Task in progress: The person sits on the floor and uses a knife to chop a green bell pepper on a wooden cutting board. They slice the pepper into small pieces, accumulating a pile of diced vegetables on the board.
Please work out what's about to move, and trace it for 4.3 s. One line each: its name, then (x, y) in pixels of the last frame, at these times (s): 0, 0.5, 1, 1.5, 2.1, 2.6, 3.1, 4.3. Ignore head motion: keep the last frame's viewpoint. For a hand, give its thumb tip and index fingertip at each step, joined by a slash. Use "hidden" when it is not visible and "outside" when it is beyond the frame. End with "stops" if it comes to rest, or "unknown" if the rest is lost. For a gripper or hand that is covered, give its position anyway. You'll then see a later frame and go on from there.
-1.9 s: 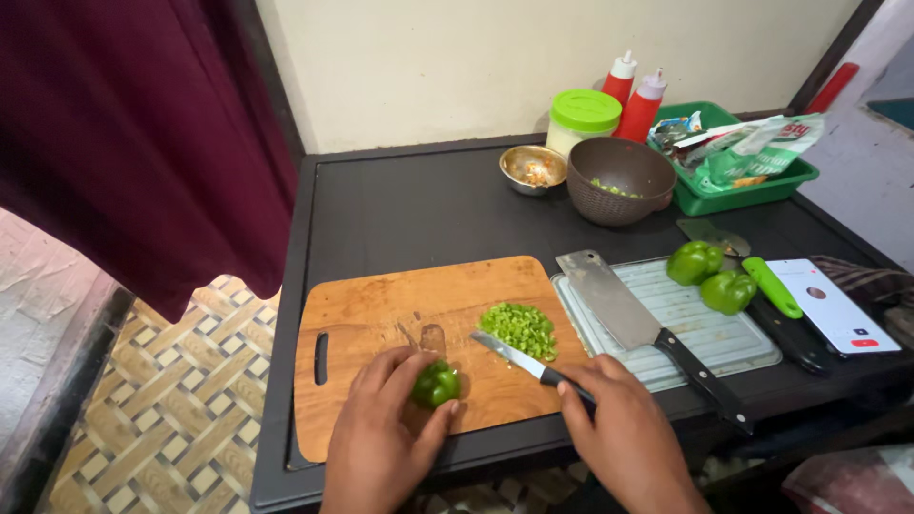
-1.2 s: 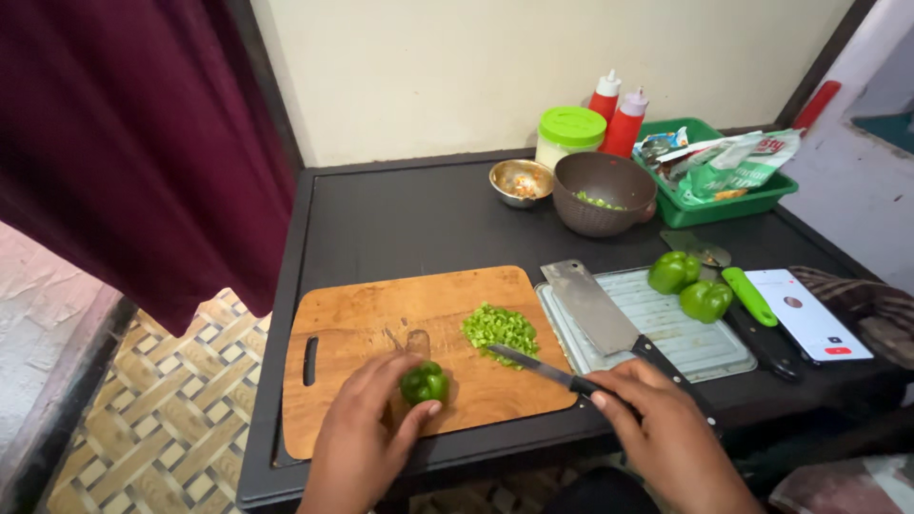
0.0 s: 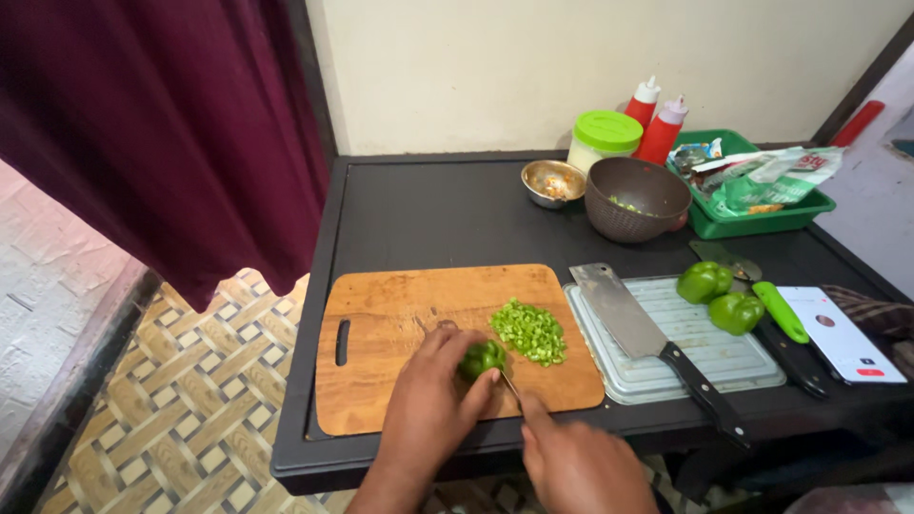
small black-handled knife: (516, 393) (575, 428) (614, 423) (564, 410) (534, 410) (544, 442) (507, 378) (559, 378)
green bell pepper chunk: (481, 358) (417, 337) stops
green bell pepper slice: hidden (528, 364) (529, 358) (494, 370) (500, 373) (500, 378) (497, 371) (487, 372)
left hand: (495, 373)/(480, 339) (504, 360)/(495, 346) (523, 377)/(510, 349) (476, 381)/(477, 366) (492, 378)/(494, 366) (492, 383)/(493, 377) (491, 383)/(485, 375) (510, 391)/(479, 369)
right hand: (535, 445)/(534, 400) (603, 481)/(591, 413) (629, 468)/(633, 423) (586, 450)/(574, 402) (554, 467)/(541, 400) outside/(555, 445) (523, 436)/(521, 385) (560, 421)/(570, 363)

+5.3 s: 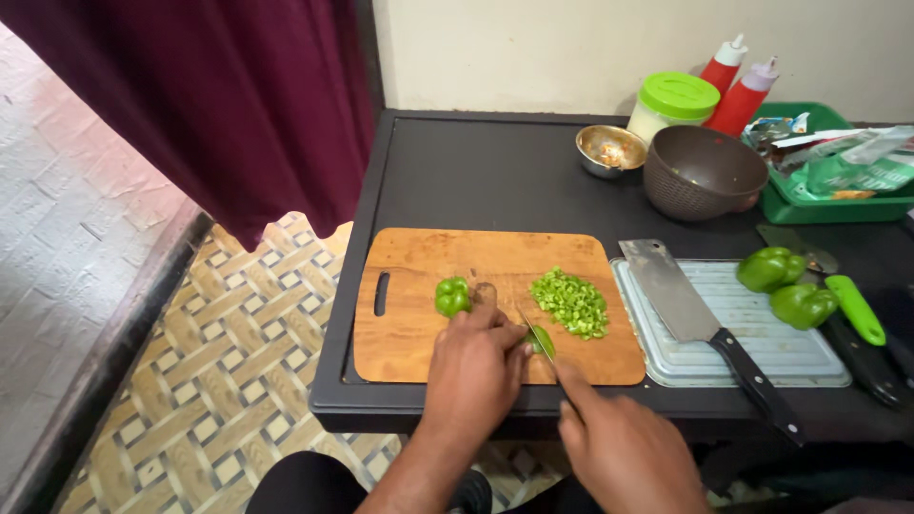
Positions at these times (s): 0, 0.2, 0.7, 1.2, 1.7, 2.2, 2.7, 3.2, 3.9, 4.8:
small black-handled knife: (550, 358) (578, 401) (540, 350) (564, 389) (542, 359) (549, 380) (567, 407) (546, 394) (598, 398) (600, 395)
left hand: (527, 349)/(525, 334) (528, 349)/(523, 341) (525, 346)/(518, 340) (518, 348)/(516, 343) (520, 347)/(516, 344) (514, 349)/(514, 350) (510, 356)/(513, 354) (511, 357)/(508, 357) (516, 343)/(556, 341) (537, 382)/(542, 314)
right hand: (570, 417)/(567, 367) (604, 468)/(589, 397) (557, 413)/(555, 357) (583, 453)/(577, 387) (560, 427)/(555, 363) (567, 444)/(563, 380) (589, 477)/(582, 405) (573, 461)/(560, 394) (624, 469)/(618, 398) (622, 456)/(619, 396)

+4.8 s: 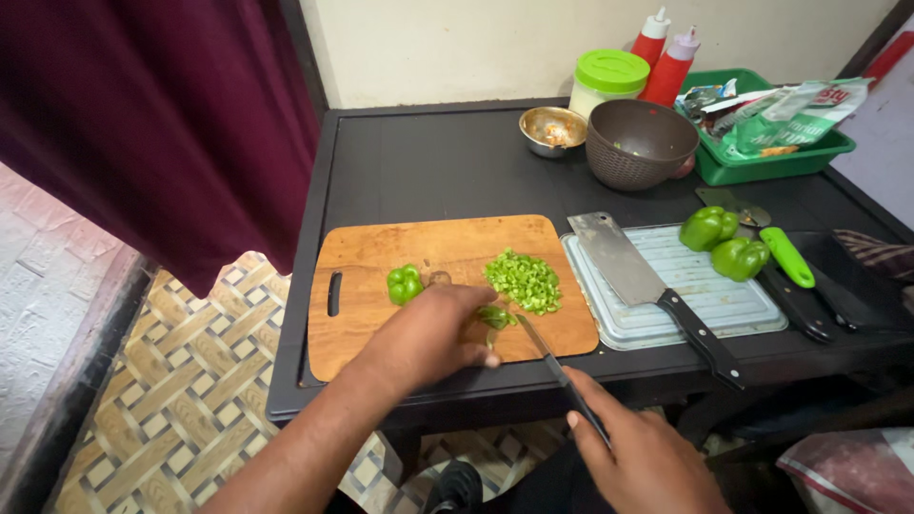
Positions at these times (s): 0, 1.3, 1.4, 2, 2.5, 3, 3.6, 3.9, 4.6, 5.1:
small black-handled knife: (554, 367) (543, 354) (550, 351) (540, 364) (553, 376) (520, 342) (532, 360) (514, 341) (512, 349) (538, 376)
left hand: (489, 361)/(490, 296) (504, 337)/(500, 314) (505, 341)/(488, 293) (499, 325)/(492, 321) (500, 322)/(491, 310) (496, 324)/(488, 317) (488, 322)/(487, 317) (489, 326)/(487, 321) (482, 325)/(481, 319) (488, 328)/(473, 303)
right hand: (577, 422)/(572, 365) (552, 393)/(550, 343) (564, 394)/(562, 339) (557, 410)/(552, 354) (581, 441)/(566, 374) (537, 389)/(531, 343) (552, 408)/(553, 363) (526, 378)/(523, 340) (527, 393)/(519, 345) (567, 431)/(560, 385)

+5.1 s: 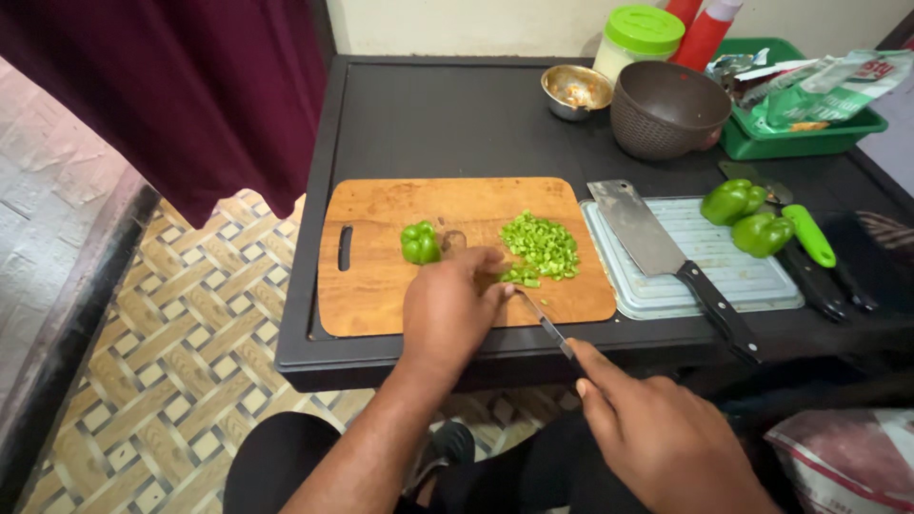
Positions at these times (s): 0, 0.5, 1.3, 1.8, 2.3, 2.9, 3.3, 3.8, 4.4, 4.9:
small black-handled knife: (557, 337) (525, 307) (587, 297) (613, 307) (618, 306) (539, 310) (540, 299) (527, 290) (532, 327) (589, 317)
green bell pepper chunk: (420, 243) (420, 243) (419, 237) (473, 255) (486, 259) (484, 265) (487, 265) (487, 260) (439, 242) (407, 231)
green bell pepper slice: hidden hidden hidden hidden hidden hidden hidden hidden (496, 263) (510, 276)
left hand: (510, 285)/(496, 258) (499, 278)/(495, 271) (443, 254)/(407, 205) (473, 289)/(479, 236) (492, 282)/(480, 241) (487, 277)/(488, 258) (484, 274)/(484, 256) (484, 274)/(485, 252) (432, 245)/(419, 226) (501, 288)/(502, 275)
right hand: (584, 392)/(578, 347) (537, 346)/(534, 308) (607, 327)/(609, 308) (643, 326)/(640, 304) (649, 330)/(649, 308) (553, 354)/(547, 301) (558, 344)/(552, 297) (535, 335)/(536, 292) (551, 379)/(544, 327) (599, 364)/(606, 311)

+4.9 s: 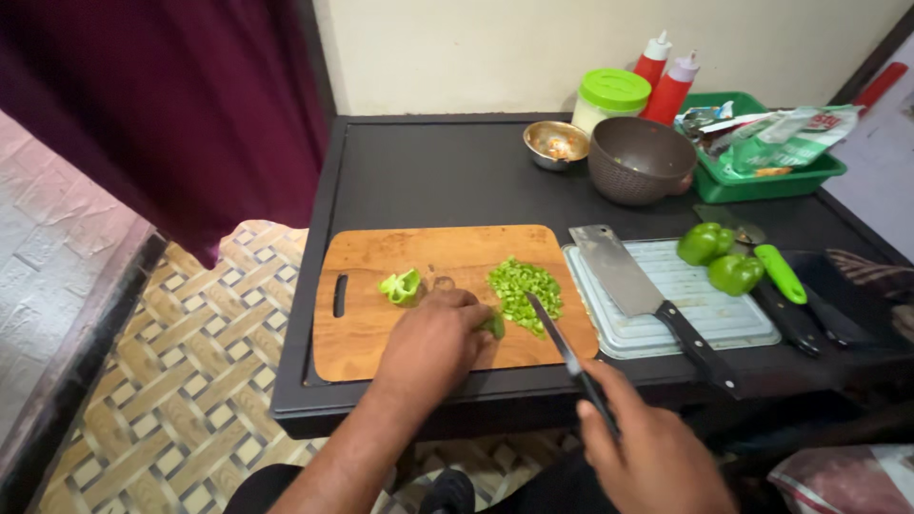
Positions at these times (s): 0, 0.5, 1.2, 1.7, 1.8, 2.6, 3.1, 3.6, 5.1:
small black-handled knife: (571, 363) (528, 352) (524, 355) (536, 368) (525, 359) (519, 352) (531, 376) (508, 355) (524, 382)
right hand: (582, 410)/(587, 356) (545, 406)/(537, 350) (541, 408)/(531, 353) (558, 429)/(545, 369) (547, 424)/(536, 361) (541, 413)/(530, 355) (555, 441)/(545, 374) (528, 414)/(522, 357) (549, 450)/(540, 388)

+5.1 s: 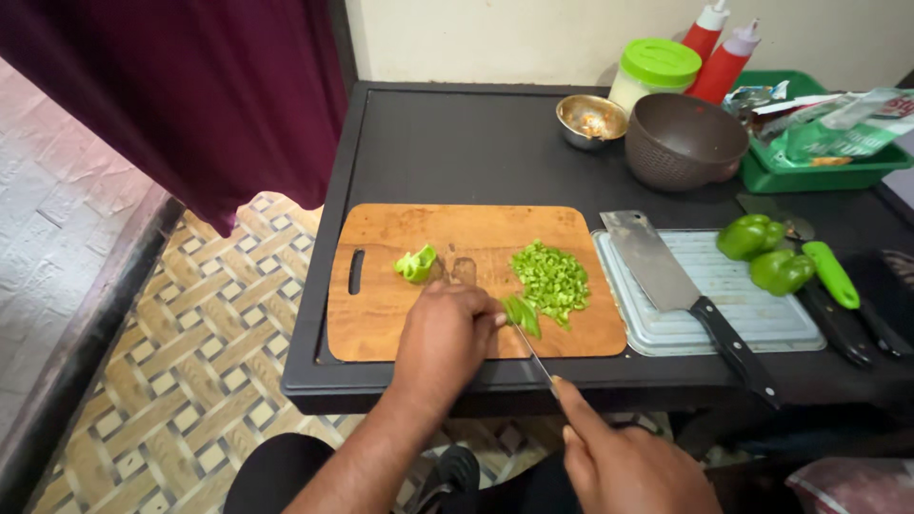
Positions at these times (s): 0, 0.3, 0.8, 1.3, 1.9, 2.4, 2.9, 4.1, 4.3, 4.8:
small black-handled knife: (546, 371) (535, 358) (543, 366) (567, 371) (595, 384) (574, 365) (563, 369) (535, 328) (553, 361) (551, 350)
left hand: (499, 314)/(496, 315) (497, 317)/(493, 315) (498, 318)/(493, 316) (536, 331)/(508, 291) (532, 317)/(509, 302) (505, 347)/(505, 296) (506, 334)/(504, 298) (517, 320)/(508, 307) (516, 313)/(508, 307) (521, 320)/(511, 305)
right hand: (569, 443)/(561, 378) (553, 415)/(549, 355) (571, 434)/(561, 377) (591, 434)/(585, 369) (619, 441)/(609, 376) (590, 420)/(591, 355) (584, 427)/(578, 365) (553, 378)/(544, 329) (578, 430)/(567, 364) (567, 405)/(565, 349)

